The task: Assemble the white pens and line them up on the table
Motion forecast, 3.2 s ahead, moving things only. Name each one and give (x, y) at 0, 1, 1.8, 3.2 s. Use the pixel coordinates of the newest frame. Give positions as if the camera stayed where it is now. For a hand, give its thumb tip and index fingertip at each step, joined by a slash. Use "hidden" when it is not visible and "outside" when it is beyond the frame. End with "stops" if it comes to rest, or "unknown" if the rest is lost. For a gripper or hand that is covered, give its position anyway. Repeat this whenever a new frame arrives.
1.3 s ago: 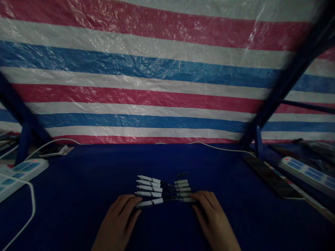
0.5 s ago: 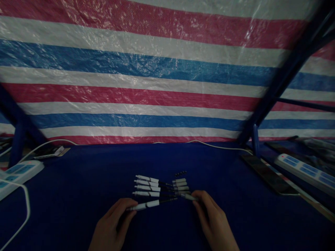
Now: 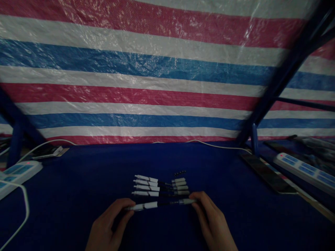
white pen barrel: (144, 206) (157, 212) (156, 215) (156, 217)
gray pen grip: (188, 202) (180, 208) (179, 212) (179, 215)
left hand: (131, 210)/(133, 205) (145, 217)/(148, 214) (143, 218)/(145, 215) (144, 219)/(146, 218)
right hand: (195, 202)/(189, 201) (187, 209)/(180, 203) (189, 212)/(185, 213) (187, 216)/(181, 209)

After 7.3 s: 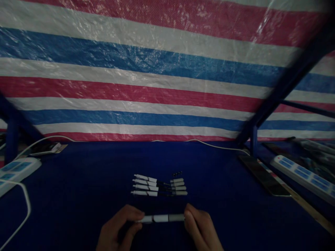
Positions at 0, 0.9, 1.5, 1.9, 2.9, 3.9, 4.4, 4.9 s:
white pen barrel: (153, 219) (144, 167) stops
white pen barrel: (147, 193) (147, 193) (147, 193) (147, 193) (148, 199) (146, 204) (148, 207) (148, 208)
gray pen grip: (176, 218) (156, 170) stops
gray pen grip: (182, 193) (182, 193) (182, 193) (182, 193) (182, 197) (188, 200) (181, 205) (182, 204)
left hand: (139, 221)/(142, 224) (135, 166)/(137, 167) (139, 166)/(141, 168) (135, 173)/(141, 171) (133, 201)/(143, 199) (133, 208)/(136, 202) (135, 211)/(138, 206) (133, 208)/(137, 207)
right hand: (187, 221)/(183, 208) (186, 206)/(181, 217) unknown

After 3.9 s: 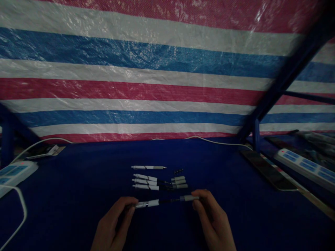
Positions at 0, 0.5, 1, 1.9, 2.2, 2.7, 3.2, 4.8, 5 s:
white pen barrel: (147, 204) (149, 207) (148, 207) (154, 214) (156, 217) (155, 215) (156, 219) stops
gray pen grip: (190, 198) (183, 203) (184, 202) (177, 211) (178, 216) (178, 210) (178, 220) stops
left hand: (133, 208)/(136, 202) (135, 211)/(138, 206) (133, 209)/(138, 207) (140, 214)/(144, 211) (141, 218)/(147, 214) (141, 218)/(144, 216) (140, 220)/(145, 216) (139, 219)/(144, 215) (139, 218)/(144, 212)
right hand: (196, 201)/(192, 196) (191, 204)/(184, 200) (192, 203)/(185, 198) (185, 212)/(179, 209) (187, 211)/(187, 227) (186, 215)/(178, 209) (186, 215)/(185, 233) (182, 219)/(177, 222) (180, 221)/(179, 229)

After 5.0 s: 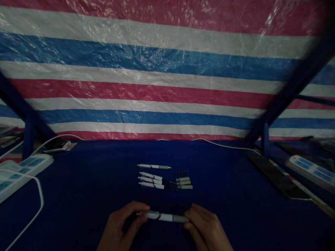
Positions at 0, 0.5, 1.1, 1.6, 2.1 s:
white pen barrel: (160, 216) (158, 211) (155, 208) (156, 210) (157, 211)
gray pen grip: (181, 219) (178, 212) (175, 207) (176, 210) (177, 210)
metal pen tip cone: (187, 171) (187, 171) (187, 170) (191, 207) (188, 211)
right hand: (185, 220)/(184, 228) (192, 206)/(186, 190) (192, 169)/(187, 168) (193, 207)/(190, 208) (190, 210)/(187, 212)

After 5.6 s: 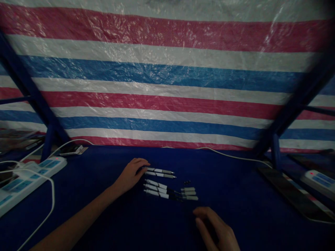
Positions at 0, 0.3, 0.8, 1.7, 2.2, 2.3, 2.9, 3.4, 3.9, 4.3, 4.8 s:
white pen barrel: (159, 194) (159, 194) (157, 204) (155, 204) (157, 205) (157, 205) (169, 212) (168, 216) (165, 213) stops
gray pen grip: (192, 198) (191, 198) (192, 203) (195, 204) (194, 205) (194, 205) (190, 209) (188, 217) (185, 215) (185, 220) (186, 218)
left hand: (146, 168)/(152, 166) (147, 202)/(159, 193) (146, 206)/(157, 204) (147, 206)/(153, 204) (149, 207)/(156, 206) (150, 207)/(157, 204) (161, 213)/(168, 214) (161, 218)/(168, 217) (158, 213)/(163, 213) (158, 213)/(163, 214) (158, 216)/(161, 216)
right hand: (198, 218)/(194, 215) (202, 207)/(191, 195) (202, 207)/(190, 201) (203, 205)/(194, 206) (200, 206)/(192, 207) (201, 206)/(193, 206) (196, 210)/(189, 210) (192, 211)/(192, 225) (194, 219)/(192, 224) (190, 216)/(194, 236) (192, 219)/(191, 228)

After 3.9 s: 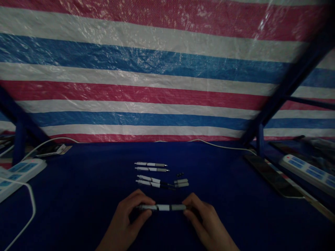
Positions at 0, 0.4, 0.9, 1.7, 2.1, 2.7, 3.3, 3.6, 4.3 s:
gray pen grip: (178, 207) (178, 212) (180, 209) (179, 208) (178, 206) (179, 208) (178, 212) (179, 210) (179, 217)
left hand: (152, 208)/(156, 207) (151, 208)/(156, 209) (151, 211)/(154, 210) (152, 211)/(153, 210) (152, 212)/(152, 209) (153, 213)/(152, 210) (153, 214)/(152, 211) (153, 212)/(152, 210) (154, 215)/(153, 217)
right hand: (187, 209)/(185, 214) (183, 207)/(187, 225) (185, 210)/(184, 218) (188, 209)/(184, 209) (186, 208)/(175, 197) (184, 211)/(179, 202) (181, 212)/(186, 227) (183, 213)/(181, 213) (182, 210)/(192, 236)

